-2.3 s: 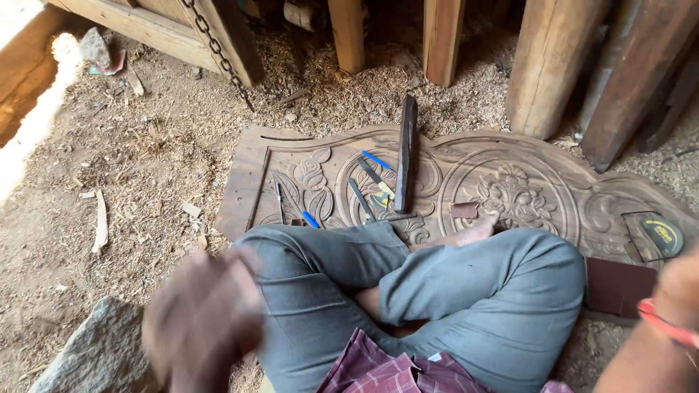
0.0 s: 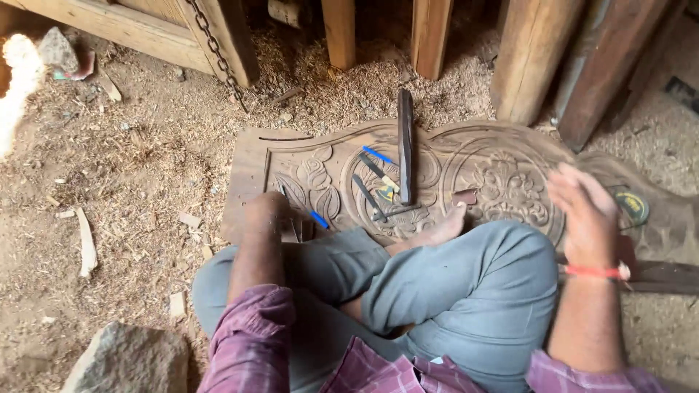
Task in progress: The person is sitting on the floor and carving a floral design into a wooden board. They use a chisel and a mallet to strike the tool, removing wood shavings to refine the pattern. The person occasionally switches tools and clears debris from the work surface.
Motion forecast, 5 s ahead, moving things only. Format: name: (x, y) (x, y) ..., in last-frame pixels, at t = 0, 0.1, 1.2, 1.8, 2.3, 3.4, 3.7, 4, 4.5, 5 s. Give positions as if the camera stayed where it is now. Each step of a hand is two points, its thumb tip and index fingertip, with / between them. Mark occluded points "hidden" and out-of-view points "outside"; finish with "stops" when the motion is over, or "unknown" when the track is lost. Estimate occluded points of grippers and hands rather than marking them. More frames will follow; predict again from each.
small piece of sandpaper: (304, 230) (304, 230) (303, 260) (332, 205) (314, 200) (308, 197) (306, 193) (304, 173) (314, 202) hidden
left hand: (295, 214)/(278, 217) (293, 221)/(278, 223) (287, 225)/(282, 223) (288, 206)/(273, 214) (276, 200)/(271, 208) (279, 206)/(276, 212) (281, 205)/(277, 211) (283, 205)/(278, 213) (290, 206)/(277, 211) (284, 203)/(274, 208)
right hand: (555, 165)/(548, 154) (479, 147)/(478, 130) (302, 252)/(295, 243) (329, 206)/(335, 202) (306, 197)/(313, 196) (300, 193)/(307, 190) (302, 191)/(310, 196) (302, 175)/(310, 180) (315, 196)/(315, 191) (345, 172)/(341, 171)

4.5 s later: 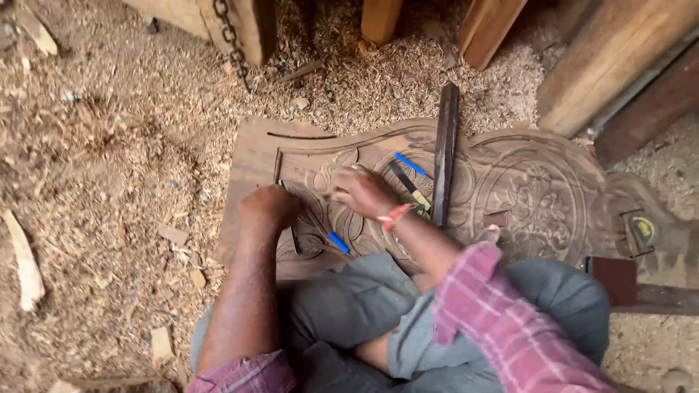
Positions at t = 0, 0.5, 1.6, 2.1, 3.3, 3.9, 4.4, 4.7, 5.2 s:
small piece of sandpaper: (327, 194) hidden hidden hidden (376, 181) (365, 215) (311, 198) (291, 169) (286, 172)
left hand: (299, 201)/(283, 204) (292, 196)/(278, 199) (310, 174)/(289, 162) (325, 187)/(320, 183) (377, 181)/(379, 179) (358, 224)/(367, 221) (279, 210)/(252, 199) stops
right hand: (332, 194)/(332, 188) (370, 167)/(365, 166) (451, 146)/(448, 138) (433, 152)/(435, 145) (403, 211)/(398, 186) (377, 234)/(371, 229) (312, 199)/(314, 193) (291, 176)/(299, 179) (285, 177)/(293, 177)

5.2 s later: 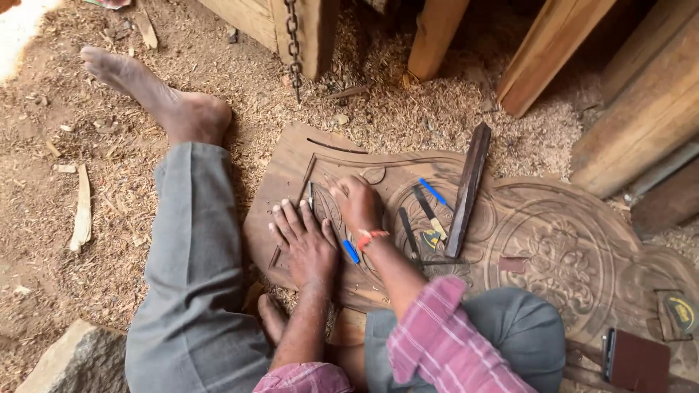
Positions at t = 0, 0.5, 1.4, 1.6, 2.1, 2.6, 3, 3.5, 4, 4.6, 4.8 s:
dark wooden mallet stick: (467, 190) (467, 190) (467, 190) (467, 190) (467, 190) (467, 190) (467, 190) (463, 196) (480, 199) (376, 179) (294, 196)
thin steel chisel: (311, 199) (311, 199) (311, 199) (311, 199) (311, 199) (311, 199) (311, 199) (280, 223) (299, 230) (306, 217) (309, 216)
small piece of sandpaper: (331, 183) (346, 203) hidden hidden (378, 195) (375, 191) (386, 261) (385, 303) stops
left hand: (326, 222)/(300, 202) (325, 219)/(300, 198) (324, 219)/(298, 199) (323, 219)/(297, 199) (323, 219)/(296, 199) (324, 220)/(298, 200) (317, 217)/(306, 214) (284, 231)/(285, 231) (311, 228)/(303, 226) (316, 215)/(309, 213) (319, 220)/(305, 212)
right hand: (334, 191)/(341, 192) (346, 203)/(351, 203) (354, 204)/(353, 197) (363, 204)/(357, 202) (387, 198)/(382, 201) (382, 205)/(380, 207) (391, 267)/(381, 265) (455, 219)/(480, 208) (455, 216)/(465, 204) (394, 237)/(403, 218) (356, 227)/(359, 194)

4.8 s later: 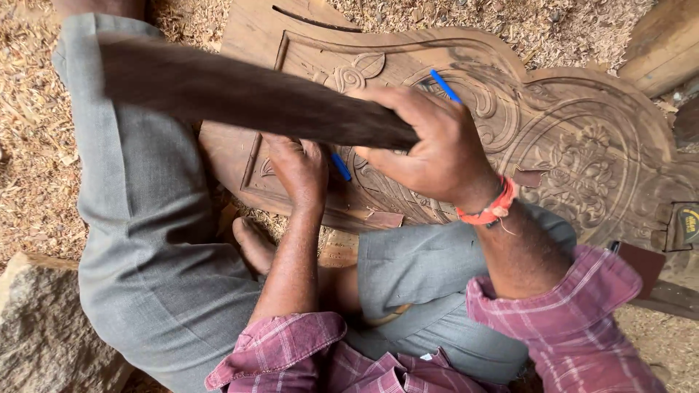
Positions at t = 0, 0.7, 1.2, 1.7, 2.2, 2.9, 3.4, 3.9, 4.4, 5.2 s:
dark wooden mallet stick: (268, 100) (312, 86) (303, 69) (324, 68) (315, 65) (326, 94) (327, 72) (335, 83) (370, 86) (402, 100)
thin steel chisel: (290, 124) (305, 118) (315, 114) (303, 113) (291, 111) (293, 105) (294, 100) (309, 105) (313, 92) (318, 96)
left hand: (304, 130)/(285, 119) (302, 111)/(273, 99) (300, 108)/(284, 99) (309, 107)/(290, 93) (299, 111)/(287, 101) (307, 115)/(273, 93) (306, 107)/(292, 94) (312, 103)/(288, 82) (318, 104)/(311, 95) (325, 102)/(318, 93)
right hand: (360, 146)/(366, 98) (325, 83)/(272, 61) (324, 72)/(282, 46) (345, 60)/(299, 35) (374, 117)/(349, 44) (356, 96)/(306, 68) (361, 104)/(326, 55) (374, 116)/(341, 60) (395, 132)/(382, 75) (411, 148)/(421, 97)

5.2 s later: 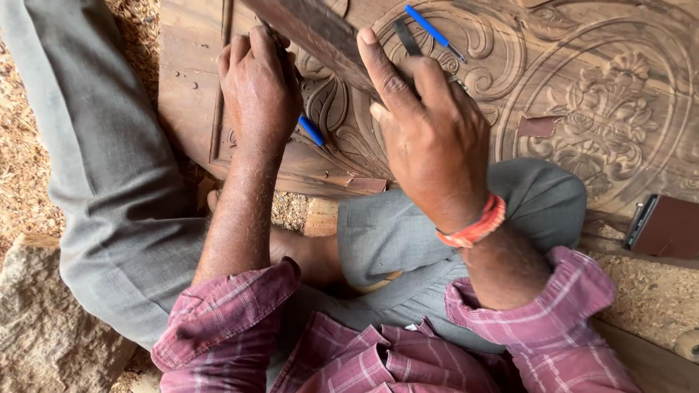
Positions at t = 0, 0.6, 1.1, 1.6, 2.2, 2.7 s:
dark wooden mallet stick: (344, 49) (341, 38) (347, 37) (453, 54) (420, 40) (269, 18)
thin steel chisel: (277, 46) hidden hidden (220, 96) (245, 82) (251, 73)
left hand: (286, 52)/(275, 42) (291, 51)/(283, 40) (296, 55)/(287, 46) (227, 93)/(219, 84) (250, 72)/(238, 75) (266, 73)/(237, 65)
right hand: (376, 107)/(367, 43) (381, 105)/(371, 36) (394, 106)/(390, 34) (427, 104)/(430, 88) (401, 103)/(416, 82) (321, 97)/(333, 35)

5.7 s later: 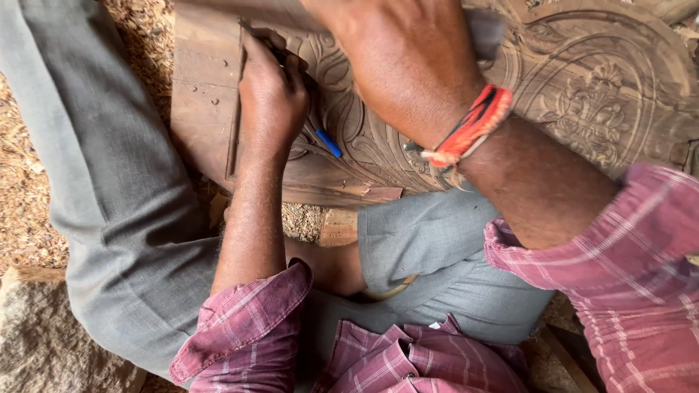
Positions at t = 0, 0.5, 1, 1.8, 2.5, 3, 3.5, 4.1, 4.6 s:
dark wooden mallet stick: hidden (355, 19) (371, 26) (394, 35) (456, 74) (479, 123) (492, 100) (497, 121) (484, 77)
thin steel chisel: (273, 50) (280, 36) (287, 34) (302, 40) (226, 107) (321, 200) (289, 200) (313, 144) (334, 95)
left hand: (287, 58)/(258, 31) (294, 53)/(279, 26) (295, 51)/(288, 28) (307, 55)/(297, 21) (256, 109)/(221, 77) (327, 208)/(309, 163) (297, 208)/(276, 169) (410, 120)/(403, 113) (407, 95)/(399, 96)

